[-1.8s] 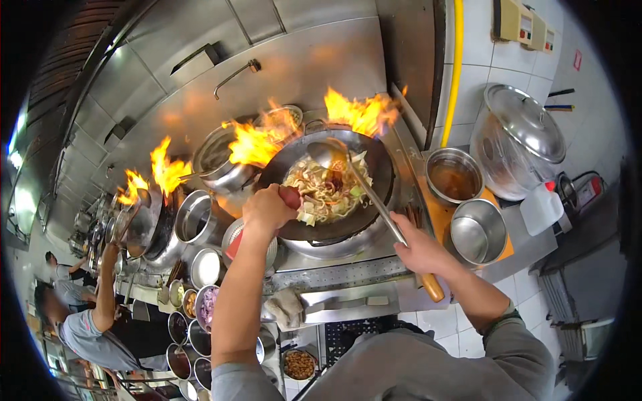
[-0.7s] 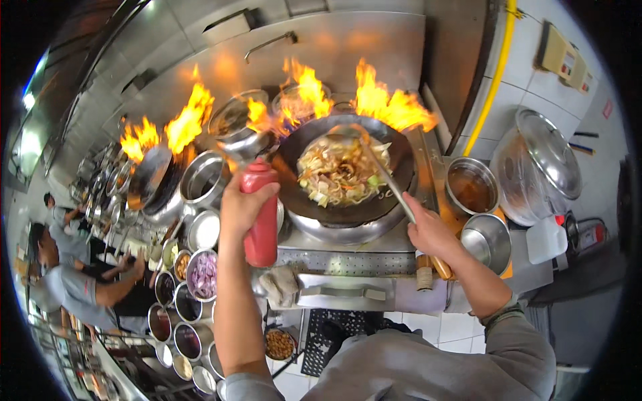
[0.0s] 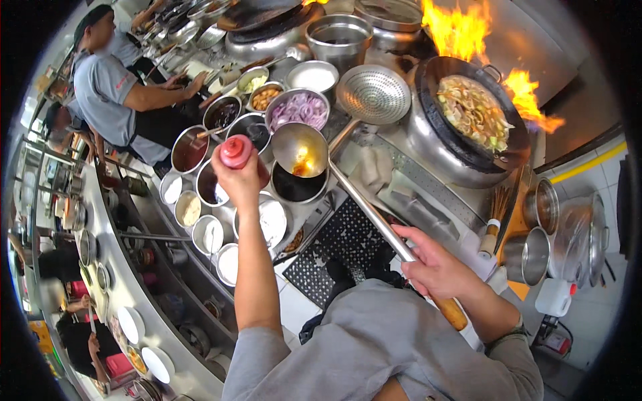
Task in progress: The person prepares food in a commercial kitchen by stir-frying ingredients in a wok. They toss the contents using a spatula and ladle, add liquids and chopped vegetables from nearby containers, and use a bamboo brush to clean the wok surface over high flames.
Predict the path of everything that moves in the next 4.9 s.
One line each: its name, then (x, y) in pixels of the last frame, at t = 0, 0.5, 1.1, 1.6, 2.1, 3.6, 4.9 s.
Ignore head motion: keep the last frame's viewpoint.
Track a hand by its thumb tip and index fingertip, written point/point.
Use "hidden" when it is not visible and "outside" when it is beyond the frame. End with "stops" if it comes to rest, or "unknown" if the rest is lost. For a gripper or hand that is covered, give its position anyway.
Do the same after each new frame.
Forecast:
red squeeze bottle: (239, 158) (245, 171) (243, 172) (247, 176) stops
long steel ladle with wooden grip: (359, 203) (347, 212) (376, 181) (503, 142) (521, 147) (522, 151) hidden
left hand: (254, 149)/(222, 145) (260, 162)/(233, 159) (254, 169)/(215, 166) (464, 178)/(470, 151) (481, 165)/(474, 164) (487, 168)/(477, 167) (162, 315)/(164, 310)
right hand: (406, 268)/(394, 230) (385, 278)/(378, 238) (435, 259)/(413, 228) (508, 177)/(508, 155) (519, 179)/(521, 161) (517, 182)/(518, 164) unknown

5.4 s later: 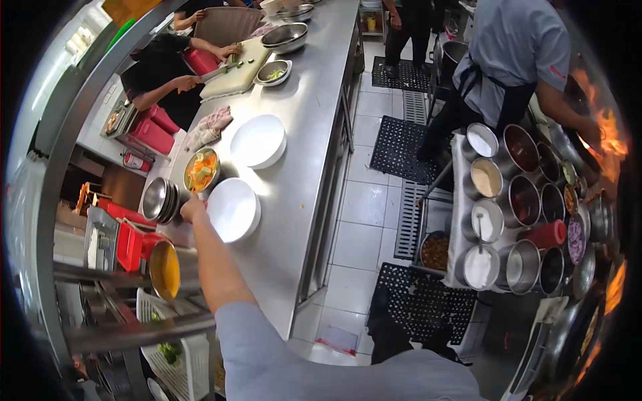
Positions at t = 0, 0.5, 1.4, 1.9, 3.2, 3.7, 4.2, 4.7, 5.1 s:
small steel ingredient bowl: (202, 170) (191, 169) hidden hidden (422, 227) (230, 277) hidden hidden hidden
left hand: (194, 192)/(199, 198) (202, 183)/(203, 182) (605, 294)/(604, 290) unknown

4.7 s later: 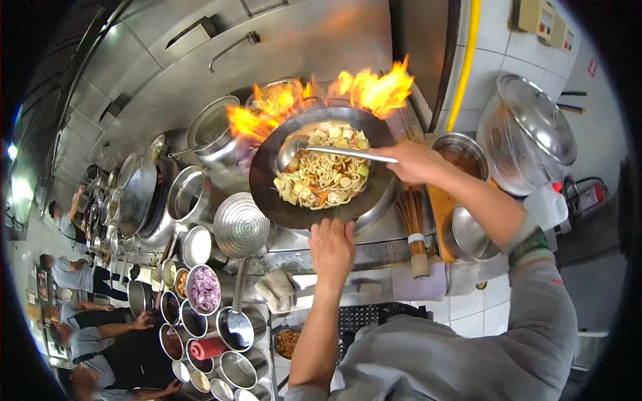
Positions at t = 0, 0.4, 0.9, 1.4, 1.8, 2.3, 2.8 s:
long steel ladle with wooden grip: (348, 153) (376, 166) (470, 147) (478, 162) (487, 175) stops
folded grey cloth: (276, 290) (276, 290) (276, 290) (276, 290) (276, 290) (280, 285) (354, 361)
left hand: (354, 226)/(344, 230) (354, 220)/(346, 227) (354, 223)/(345, 230) (334, 232)/(325, 221) (264, 293)/(251, 293) (284, 286)/(271, 274) (334, 364)/(346, 342)
right hand: (396, 165)/(372, 152) (442, 190)/(419, 172) (502, 200)/(494, 171) (500, 193)/(496, 174) (521, 287)/(527, 267) (458, 353)/(463, 337) (356, 379)/(359, 354)

